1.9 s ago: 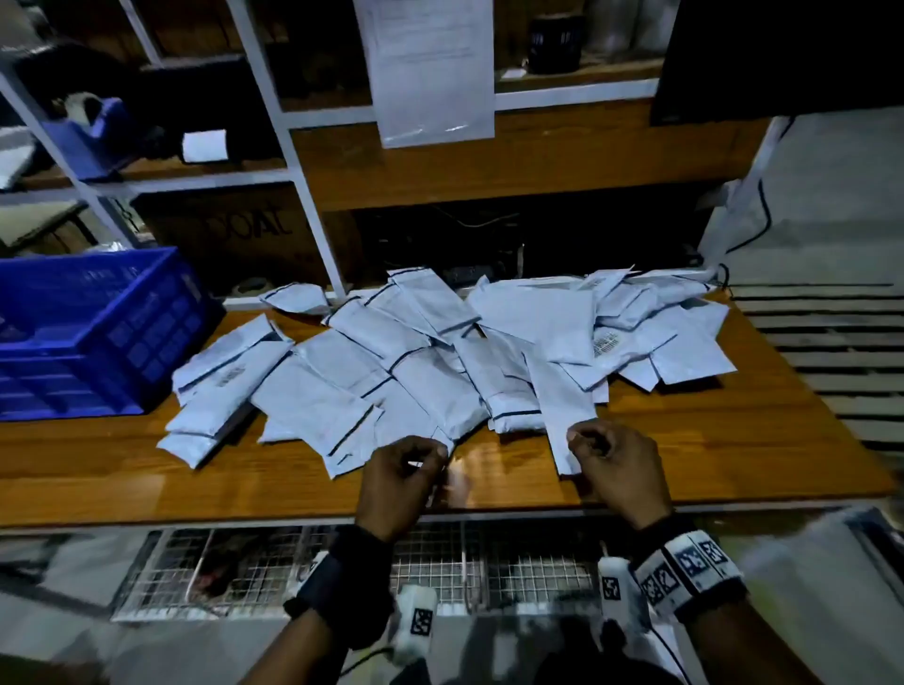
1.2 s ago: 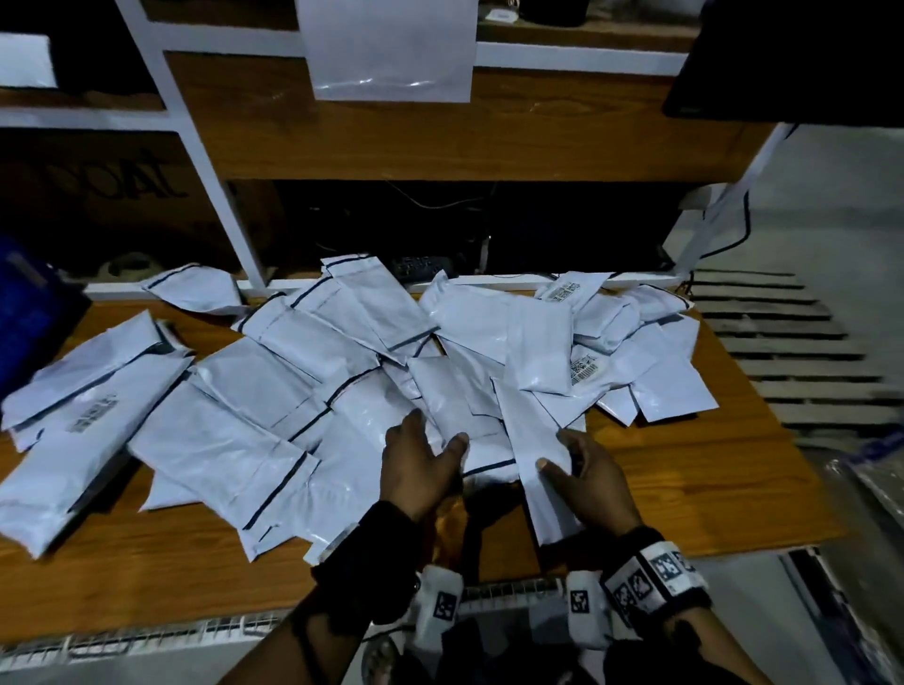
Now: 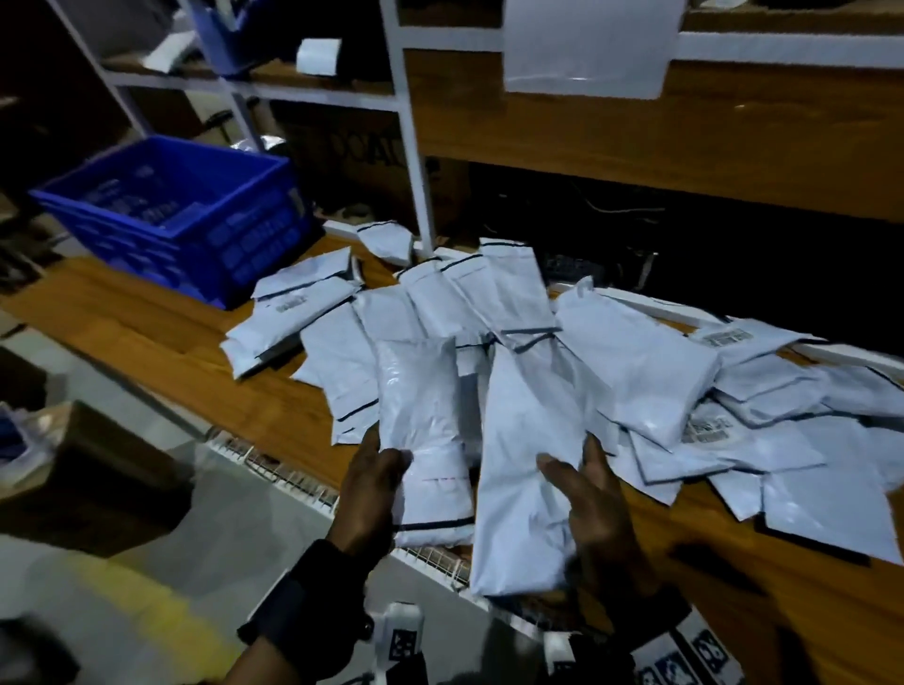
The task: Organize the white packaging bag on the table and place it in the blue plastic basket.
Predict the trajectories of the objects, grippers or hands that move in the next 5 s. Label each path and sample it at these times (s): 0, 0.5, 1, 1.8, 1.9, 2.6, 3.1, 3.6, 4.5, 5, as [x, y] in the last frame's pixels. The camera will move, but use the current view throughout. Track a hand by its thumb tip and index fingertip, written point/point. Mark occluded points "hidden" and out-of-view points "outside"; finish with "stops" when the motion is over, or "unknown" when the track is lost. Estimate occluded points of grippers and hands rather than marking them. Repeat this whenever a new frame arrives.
white packaging bag: [424, 438] [34, 367] hidden hidden hidden hidden hidden hidden hidden hidden
white packaging bag: [525, 473] [152, 395] [25, 295] [3, 98] [11, 98] [113, 212] [118, 231] [112, 227] stops
left hand: [407, 456]/[413, 428] [89, 382]/[129, 371] outside/[21, 269] outside outside [35, 169]/[60, 178] [31, 165]/[61, 179] [34, 168]/[60, 181] [58, 146]/[67, 142] [84, 268]/[84, 272]
right hand: [535, 455]/[557, 426] [134, 370]/[205, 335] [22, 275]/[29, 269] outside/[10, 68] [13, 106]/[20, 73] [114, 225]/[134, 208] [125, 237]/[134, 229] [104, 214]/[127, 218] [62, 149]/[78, 149] [85, 283]/[95, 274]

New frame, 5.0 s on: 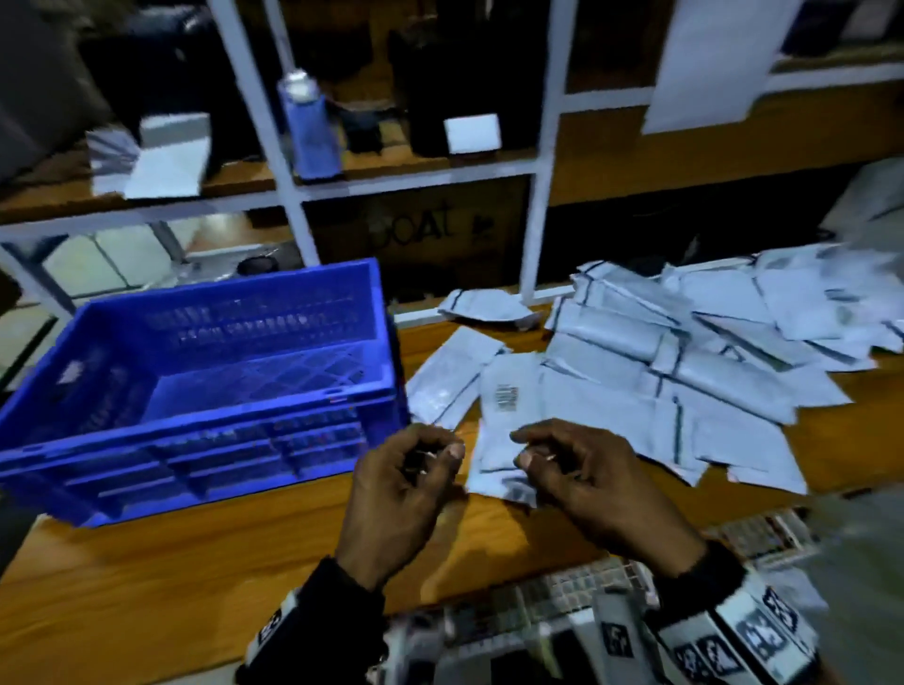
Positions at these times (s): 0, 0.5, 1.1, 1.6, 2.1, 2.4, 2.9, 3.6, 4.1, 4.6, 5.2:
white packaging bag with barcode: [508, 410] [508, 410] [513, 414] [582, 380] [533, 379] [505, 369] [359, 335] [163, 380] [142, 428] [127, 437] [132, 433]
white packaging bag: [497, 480] [497, 480] [497, 480] [514, 443] [484, 392] [422, 339] hidden hidden hidden hidden hidden
left hand: [457, 449]/[458, 455] [551, 456]/[553, 463] [498, 451]/[502, 437] [540, 428]/[483, 428] [503, 346]/[510, 354] [508, 355]/[486, 336] [311, 332]/[334, 332] outside outside outside outside
right hand: [520, 454]/[509, 439] [650, 456]/[631, 447] [519, 421]/[538, 403] [606, 396]/[584, 384] [550, 346]/[540, 348] [523, 335]/[503, 328] [359, 316]/[345, 289] [153, 377]/[138, 347] [161, 431]/[149, 403] [104, 449]/[136, 427] [122, 442]/[137, 422]

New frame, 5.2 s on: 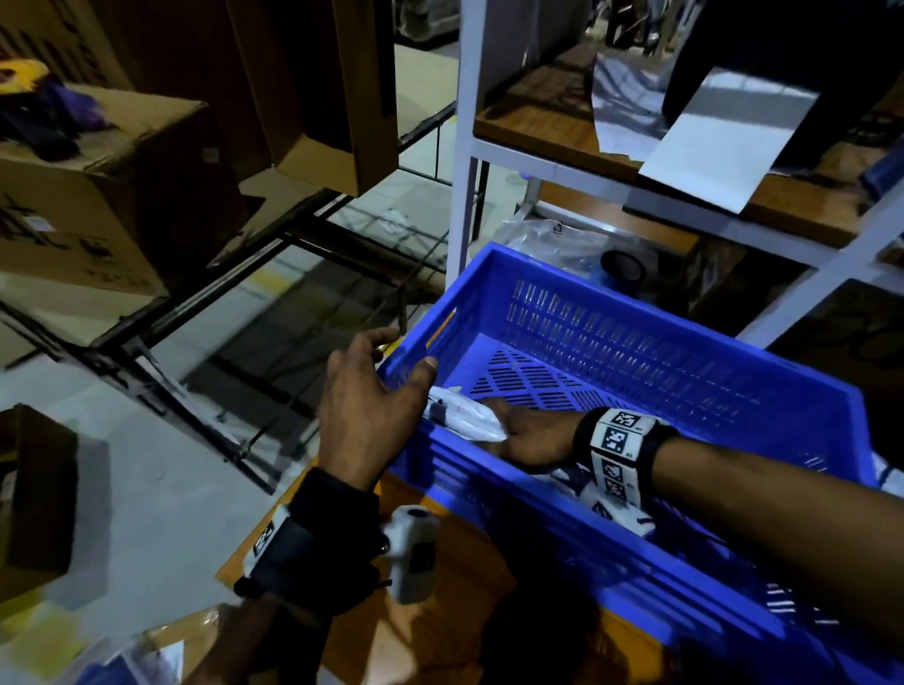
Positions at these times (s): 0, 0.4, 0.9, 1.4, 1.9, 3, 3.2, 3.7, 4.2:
white packaging bag with barcode: [463, 415] [499, 428] stops
left hand: [431, 360]/[398, 334] [447, 375]/[413, 345] [819, 518]/[780, 467] outside outside outside outside outside outside
right hand: [468, 441]/[472, 405] [492, 415]/[505, 370] [893, 565]/[866, 507] outside outside outside outside outside outside

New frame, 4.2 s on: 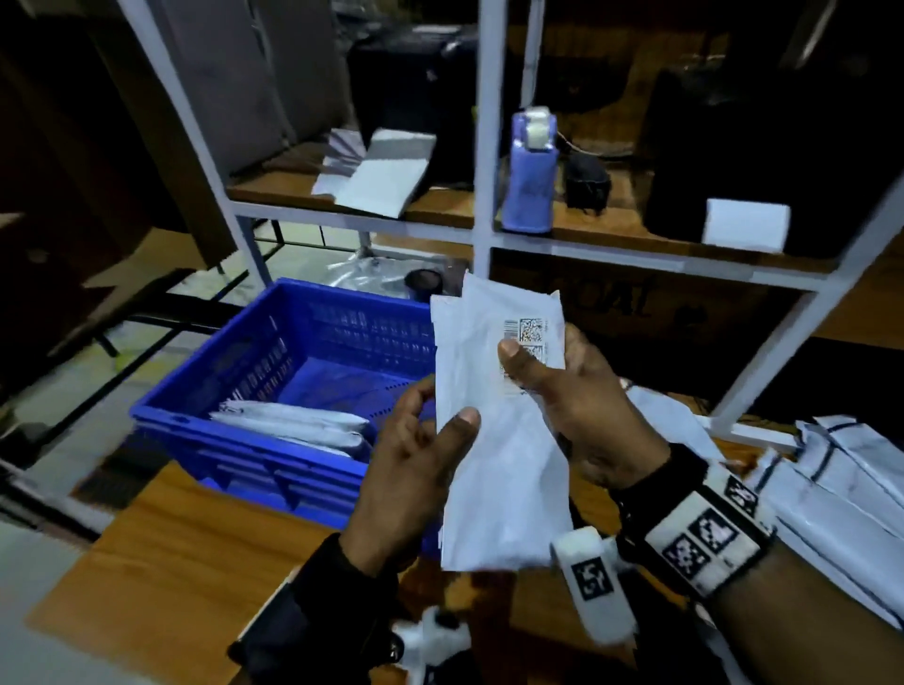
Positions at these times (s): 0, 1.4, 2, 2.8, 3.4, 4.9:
white packaging bag with barcode: [506, 424] [282, 401] [308, 402] stops
pair of white packaging bags: [852, 596] [852, 596] [852, 596] [852, 596] [787, 634] [753, 535]
left hand: [472, 417]/[467, 381] [213, 362]/[183, 328] [215, 368]/[212, 358] [640, 482]/[637, 475] [714, 611]/[725, 601] [757, 497]/[745, 477]
right hand: [506, 343]/[503, 319] [272, 397]/[298, 381] [262, 357]/[288, 361] [780, 486]/[764, 478] outside/[800, 660] [782, 566]/[779, 495]

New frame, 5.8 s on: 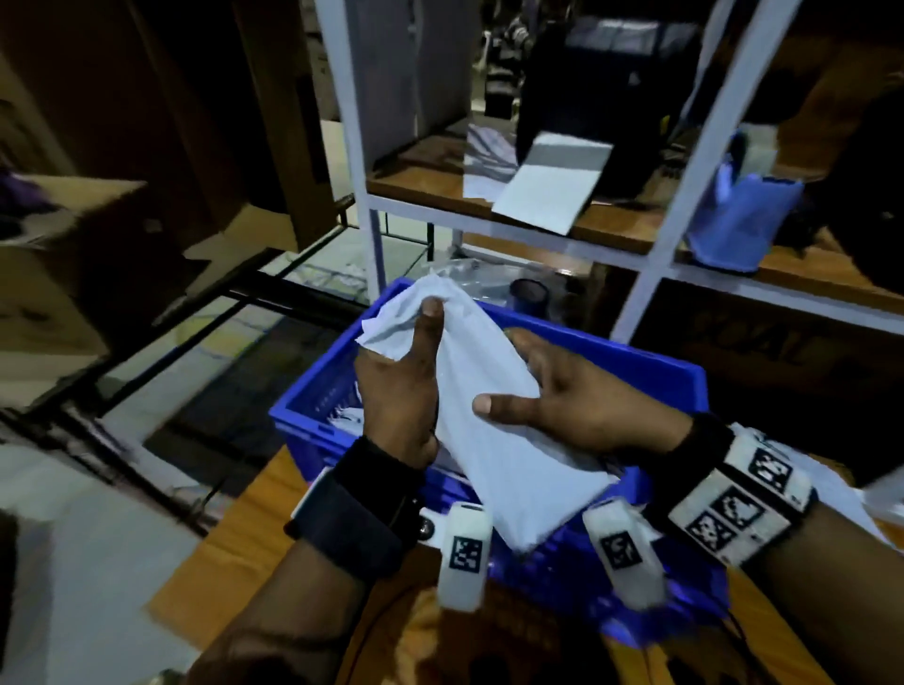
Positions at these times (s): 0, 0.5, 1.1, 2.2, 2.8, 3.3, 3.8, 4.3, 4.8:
pair of white packaging bags: [480, 410] [421, 328] [409, 393] [428, 404] stops
left hand: [433, 308]/[438, 302] [301, 313]/[299, 321] [319, 315]/[303, 314] [361, 328]/[350, 325] outside outside outside outside outside
right hand: [470, 398]/[470, 344] [453, 351]/[453, 322] [387, 377]/[412, 358] [414, 380]/[425, 359] outside outside outside outside outside

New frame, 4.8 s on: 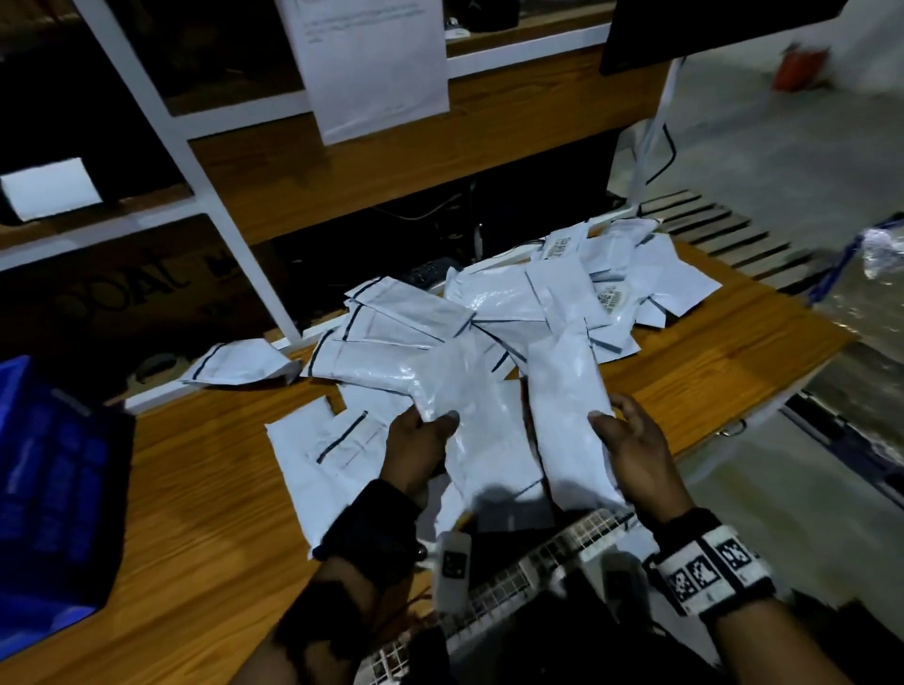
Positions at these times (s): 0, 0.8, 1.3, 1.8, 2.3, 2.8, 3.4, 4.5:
white packaging bag: [572, 417] [115, 467] hidden hidden hidden hidden hidden hidden
white packaging bag: [480, 419] [99, 611] outside outside outside outside outside outside
left hand: [456, 419]/[459, 411] [100, 592]/[94, 586] outside outside outside outside outside outside
right hand: [595, 413]/[593, 397] [105, 559]/[140, 524] outside outside outside outside outside outside

